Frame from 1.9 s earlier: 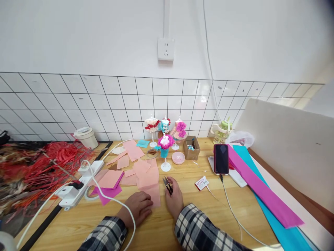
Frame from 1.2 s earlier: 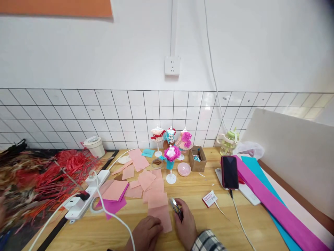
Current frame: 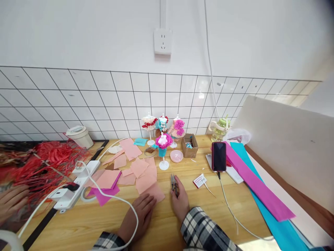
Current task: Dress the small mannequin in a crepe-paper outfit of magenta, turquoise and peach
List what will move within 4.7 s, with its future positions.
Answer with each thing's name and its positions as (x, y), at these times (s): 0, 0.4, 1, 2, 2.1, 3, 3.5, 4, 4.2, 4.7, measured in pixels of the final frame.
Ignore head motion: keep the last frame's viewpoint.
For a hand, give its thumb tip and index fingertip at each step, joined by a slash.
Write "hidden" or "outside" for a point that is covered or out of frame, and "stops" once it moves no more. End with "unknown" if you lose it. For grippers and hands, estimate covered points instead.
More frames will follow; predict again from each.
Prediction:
small red and white packet: (200, 181) (200, 181) (200, 181) (200, 181) (200, 181) (200, 181) (200, 181) (204, 188) stops
narrow white tape strip: (206, 185) (206, 185) hidden hidden hidden (181, 199) (175, 194) stops
left hand: (150, 211)/(158, 200) (152, 210)/(158, 203) (187, 222)/(188, 216) (191, 212)/(190, 212) (190, 211)/(190, 212) (185, 199)/(186, 200) (173, 197)/(175, 186) stops
right hand: (173, 192)/(174, 177) (212, 200)/(208, 190) unknown

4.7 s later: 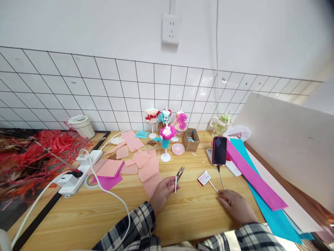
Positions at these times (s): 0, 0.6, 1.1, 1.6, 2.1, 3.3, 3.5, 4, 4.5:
left hand: (175, 185)/(177, 178) (175, 185)/(177, 178) (176, 185)/(177, 178) (175, 185)/(176, 175) (175, 188)/(174, 173) (179, 187)/(183, 188) (179, 188)/(183, 190) (179, 189)/(182, 194) (178, 190)/(184, 190)
right hand: (220, 197)/(221, 201) (223, 199)/(221, 201) (223, 199)/(221, 200) (228, 206)/(223, 188) (181, 193)/(176, 187) (181, 185)/(180, 188) (182, 187)/(179, 187) (181, 190)/(178, 189) (181, 191)/(177, 188)

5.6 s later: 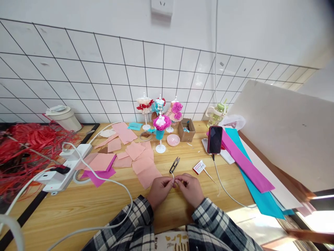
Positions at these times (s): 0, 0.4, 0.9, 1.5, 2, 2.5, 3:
left hand: (174, 181)/(176, 187) (173, 181)/(180, 180) (175, 182)/(180, 185) (175, 182)/(181, 183) (175, 182)/(180, 184) (175, 182)/(180, 184) (175, 182)/(180, 187)

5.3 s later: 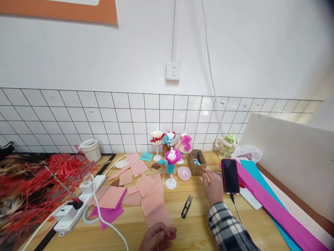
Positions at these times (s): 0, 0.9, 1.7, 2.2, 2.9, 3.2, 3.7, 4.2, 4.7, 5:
peach crepe paper square: (159, 217) (159, 217) (159, 217) (159, 217) (161, 216) (163, 220) (164, 223) (166, 225) (166, 220) (166, 220)
short toothpick: (205, 170) (174, 233) hidden hidden hidden hidden (225, 231) stops
right hand: (203, 176)/(200, 172) (179, 231)/(175, 235) (222, 218)/(218, 208) (228, 229)/(218, 217) (222, 232)/(218, 215) (217, 225)/(212, 212) (172, 237)/(170, 239) (176, 237)/(172, 237) (175, 238)/(175, 241) (175, 238)/(174, 243)

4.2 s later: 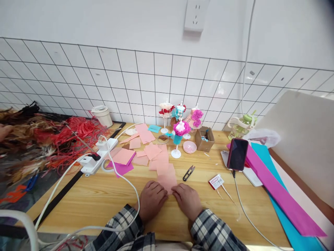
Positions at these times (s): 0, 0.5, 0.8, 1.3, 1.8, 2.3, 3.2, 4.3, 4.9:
peach crepe paper square: (168, 183) (168, 180) (168, 180) (169, 181) (170, 185) (169, 185) (169, 186) (169, 188) (170, 191)
right hand: (175, 192)/(172, 191) (175, 192)/(174, 194) stops

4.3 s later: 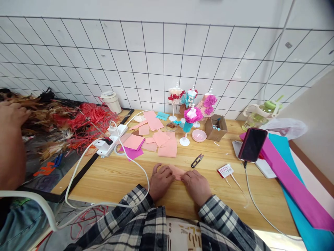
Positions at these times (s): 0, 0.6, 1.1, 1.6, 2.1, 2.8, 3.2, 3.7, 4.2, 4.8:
black thread snips: (197, 161) (197, 161) (197, 161) (197, 161) (197, 161) (197, 161) (197, 161) (197, 161) (197, 161) (196, 171)
peach crepe paper square: (177, 173) (178, 176) (179, 178) (180, 179) (180, 179) (182, 177) (182, 178) (182, 180) (179, 177) (172, 166)
left hand: (174, 178)/(175, 179) (174, 178)/(175, 179) (174, 178)/(176, 179) (174, 179)/(177, 179) (174, 180)/(179, 178) (182, 176)/(182, 179) (179, 176)/(182, 179) (180, 179)/(183, 181) (180, 176)/(183, 179) (174, 157)/(175, 157)
right hand: (184, 179)/(183, 181) (184, 178)/(183, 180) (184, 179)/(183, 179) (185, 178)/(184, 178) (185, 178)/(184, 180) (185, 178)/(183, 179) (184, 181)/(181, 177) (184, 181)/(183, 181) (187, 176)/(186, 173) (207, 181)/(198, 168)

